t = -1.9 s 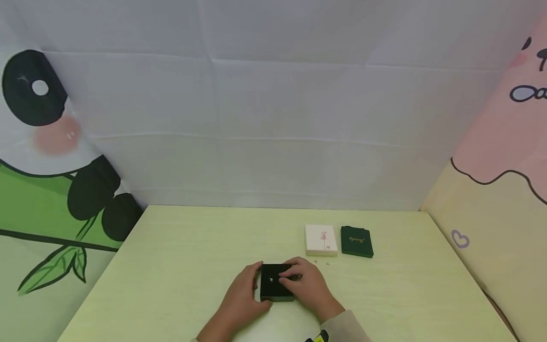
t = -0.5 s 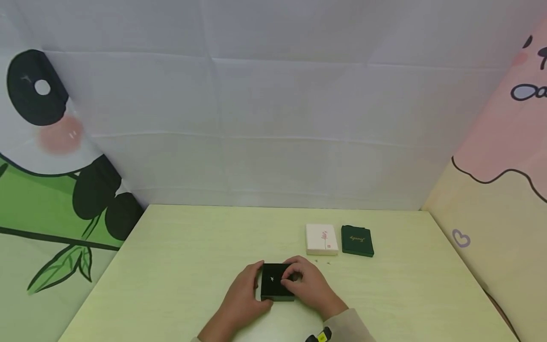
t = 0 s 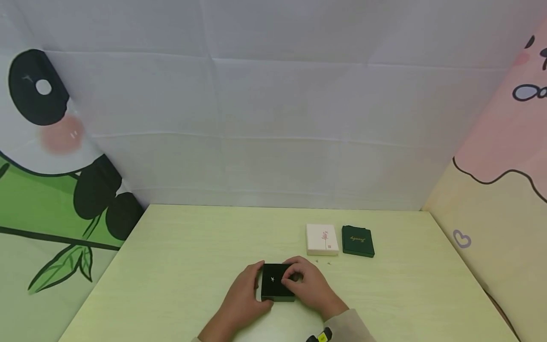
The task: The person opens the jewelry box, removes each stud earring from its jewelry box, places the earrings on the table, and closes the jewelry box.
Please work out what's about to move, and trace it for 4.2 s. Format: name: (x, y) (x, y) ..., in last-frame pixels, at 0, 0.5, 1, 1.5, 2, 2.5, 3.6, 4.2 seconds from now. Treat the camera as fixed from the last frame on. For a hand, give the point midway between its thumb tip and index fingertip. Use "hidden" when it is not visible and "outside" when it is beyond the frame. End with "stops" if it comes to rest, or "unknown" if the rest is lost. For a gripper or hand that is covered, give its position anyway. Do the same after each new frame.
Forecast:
small stud earring: (282, 280) (283, 279) (288, 278) (308, 272) (332, 265) (334, 266) (332, 270) hidden
right hand: (275, 279) (276, 278) (282, 276) (301, 270) (326, 264) (326, 264) (324, 269) unknown

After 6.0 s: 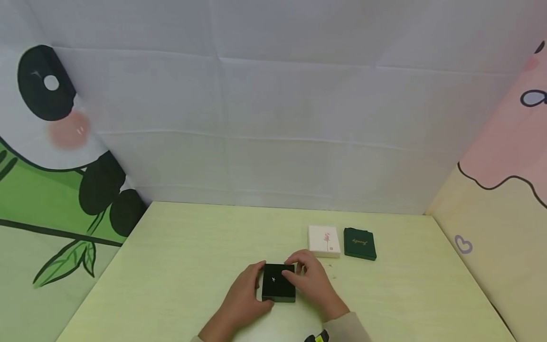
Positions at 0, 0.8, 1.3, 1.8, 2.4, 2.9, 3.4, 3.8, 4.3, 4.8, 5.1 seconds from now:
small stud earring: (273, 279) (273, 279) (273, 279) (273, 280) (273, 281) (275, 281) (280, 281) (288, 281) (315, 266) (322, 267) (322, 270)
right hand: (277, 267) (265, 273) (264, 277) (266, 280) (267, 281) (269, 280) (274, 279) (282, 279) (309, 265) (315, 267) (315, 269)

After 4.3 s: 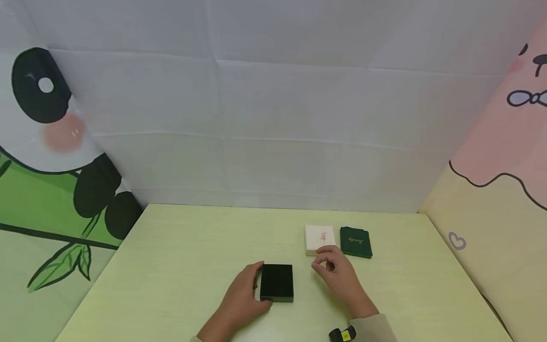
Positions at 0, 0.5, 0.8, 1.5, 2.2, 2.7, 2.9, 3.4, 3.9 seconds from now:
left hand: (260, 280) (260, 279) (260, 279) (260, 279) (266, 268) stops
right hand: (305, 264) (312, 266) (312, 268) (311, 271) (313, 256) (316, 247) (320, 243) (335, 236) unknown

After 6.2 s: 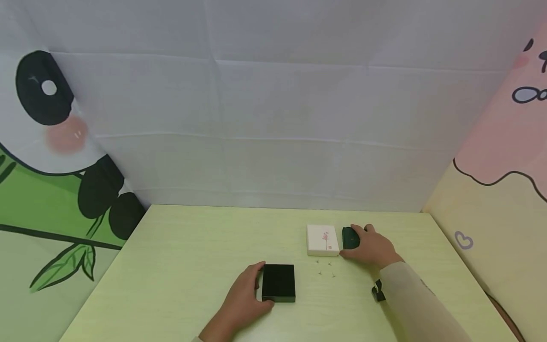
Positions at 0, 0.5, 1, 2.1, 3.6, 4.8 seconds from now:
green jewelry box lid: (358, 241) (361, 241) (353, 238) (301, 261) (282, 277) (282, 280)
right hand: (339, 239) (341, 238) (333, 235) (281, 259) (265, 272) (269, 280)

